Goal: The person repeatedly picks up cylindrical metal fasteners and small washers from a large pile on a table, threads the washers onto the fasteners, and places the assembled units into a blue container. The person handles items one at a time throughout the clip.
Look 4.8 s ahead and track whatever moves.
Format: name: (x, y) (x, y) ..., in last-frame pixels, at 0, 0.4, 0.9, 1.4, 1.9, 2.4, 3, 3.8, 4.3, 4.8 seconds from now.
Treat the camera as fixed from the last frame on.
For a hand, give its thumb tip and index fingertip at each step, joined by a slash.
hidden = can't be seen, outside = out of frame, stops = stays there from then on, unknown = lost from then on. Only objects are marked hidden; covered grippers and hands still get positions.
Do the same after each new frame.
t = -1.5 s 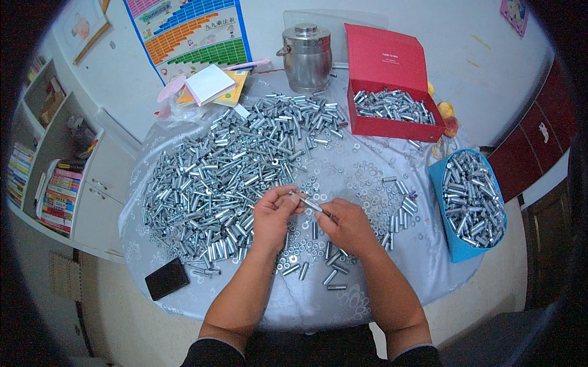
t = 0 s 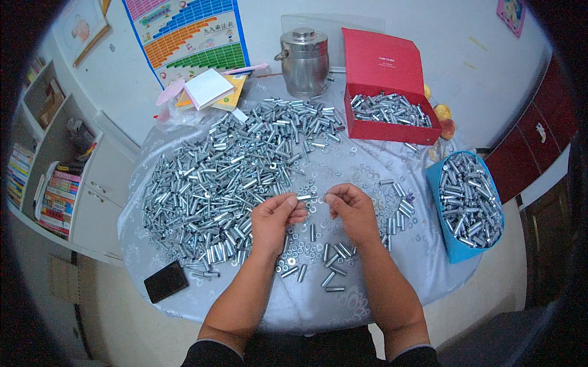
right hand: (328, 198)/(327, 196) (324, 201)/(322, 197) (316, 215)/(318, 207) (313, 218)/(315, 213) (325, 197)/(324, 197) (320, 201)/(318, 199) (307, 227)/(312, 217) (325, 196)/(323, 197) (322, 199)/(318, 196) (328, 196)/(324, 205)

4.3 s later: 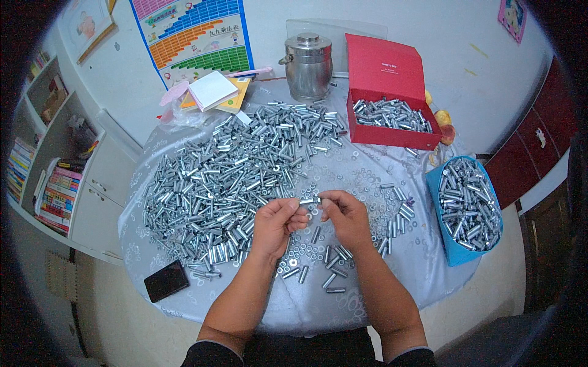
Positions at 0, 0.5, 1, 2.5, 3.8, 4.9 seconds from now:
silver sleeve anchor bolt: (308, 201) (312, 204) (315, 206) (321, 207) (435, 244) hidden
left hand: (292, 201)/(298, 203) (300, 206)/(304, 203) (302, 208)/(305, 204) (311, 213)/(314, 206) (428, 242)/(429, 236) (395, 219)/(391, 197)
right hand: (325, 202)/(321, 199) (330, 198)/(326, 208) (327, 203)/(325, 213) (334, 205)/(332, 207) (439, 251)/(438, 244) (405, 217)/(414, 203)

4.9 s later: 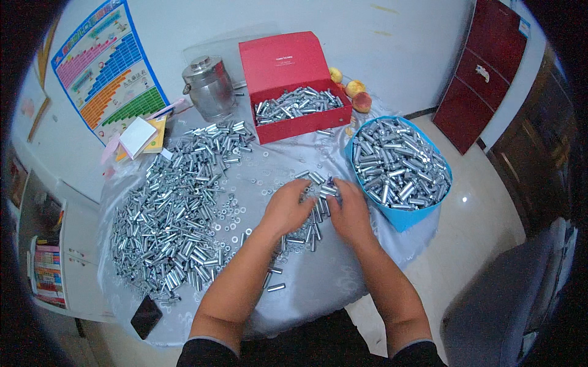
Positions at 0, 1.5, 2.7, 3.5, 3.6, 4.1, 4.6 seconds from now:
bunch of loose metal sleeves: (320, 195) (259, 222) (263, 228) (246, 223) (243, 221) (232, 217) (237, 216)
left hand: (316, 204)/(309, 184) (285, 277)/(275, 243) (270, 273)/(255, 234) (250, 266)/(232, 224) (243, 252)/(225, 219) (230, 254)/(210, 224) (216, 244)/(209, 225)
right hand: (330, 199)/(337, 182) (266, 202)/(263, 194) (288, 248)/(290, 220) (258, 237)/(251, 210) (250, 235)/(245, 207) (244, 217)/(243, 200) (249, 194)/(249, 195)

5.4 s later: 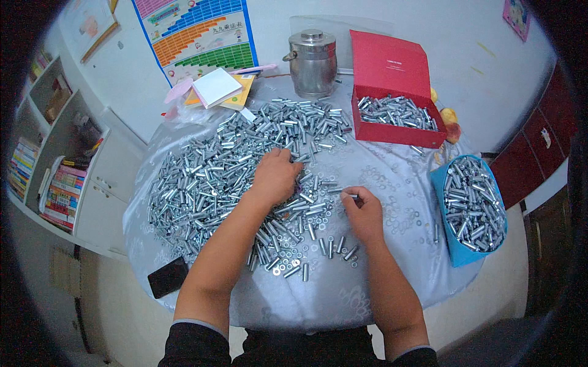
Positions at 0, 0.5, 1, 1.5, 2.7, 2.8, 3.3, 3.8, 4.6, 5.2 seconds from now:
silver anchor sleeve: (350, 195) (340, 198) (345, 189) (348, 192) (340, 191) (341, 190) (341, 196) (326, 203) (315, 199) (318, 201)
threaded steel bolt: hidden hidden (325, 191) (324, 192) (324, 193) (323, 193) (323, 195) (324, 203) (313, 200) (317, 201)
left hand: (290, 175)/(297, 169) (301, 168)/(297, 165) (316, 195)/(315, 190) (311, 197)/(314, 192) (310, 200)/(313, 194) (310, 200)/(313, 194) (310, 200)/(313, 193) (321, 210)/(325, 198) (306, 204)/(310, 196) (308, 206)/(313, 199)
right hand: (345, 196)/(345, 194) (338, 203)/(339, 194) (350, 191)/(343, 187) (346, 198)/(346, 189) (343, 199)/(339, 187) (343, 199)/(339, 187) (341, 202)/(340, 192) (336, 204)/(335, 200) (342, 218)/(345, 213) (341, 212)/(344, 206)

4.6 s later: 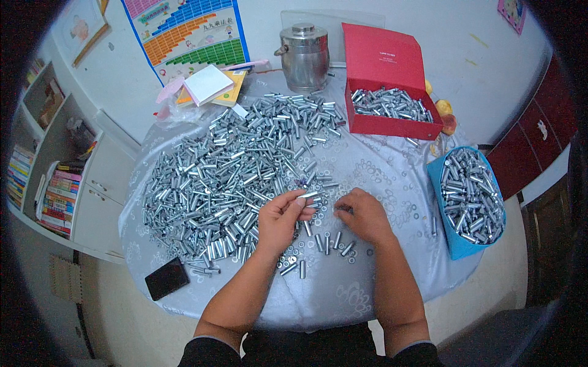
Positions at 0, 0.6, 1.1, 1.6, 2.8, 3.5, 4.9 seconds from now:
silver anchor sleeve: (310, 195) (312, 197) (319, 200) (314, 196) (322, 201) (312, 193) (322, 203)
threaded steel bolt: (308, 195) (312, 197) (319, 200) (314, 196) (322, 201) (312, 193) (322, 203)
left hand: (300, 200)/(304, 191) (303, 202)/(308, 195) (307, 203)/(314, 199) (303, 199)/(310, 196) (310, 204)/(316, 201) (300, 198)/(306, 195) (310, 207)/(317, 201)
right hand: (338, 213)/(341, 208) (337, 207)/(339, 201) (336, 196)/(333, 195) (338, 199)/(338, 194) (339, 193)/(335, 194) (351, 197)/(352, 192) (336, 199)/(336, 205)

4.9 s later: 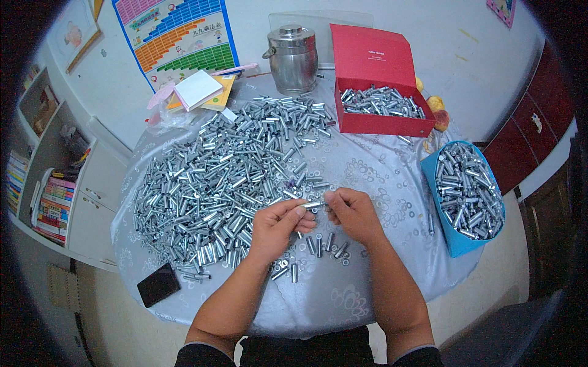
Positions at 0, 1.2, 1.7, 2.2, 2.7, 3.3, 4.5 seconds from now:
silver anchor sleeve: (312, 205) (338, 206) (341, 207) (341, 205) (341, 204) (341, 205) (405, 224)
threaded steel bolt: (312, 205) (338, 206) (341, 207) (341, 205) (341, 204) (341, 205) (405, 224)
left hand: (299, 209)/(307, 203) (327, 213)/(331, 201) (331, 213)/(334, 202) (331, 211)/(333, 200) (330, 211)/(333, 200) (331, 208)/(334, 198) (292, 181)/(294, 176)
right hand: (327, 199)/(327, 206) (351, 199)/(346, 205) (353, 198)/(348, 211) (354, 197)/(351, 208) (353, 201)/(352, 209) (351, 207)/(350, 205) (335, 212)/(337, 208)

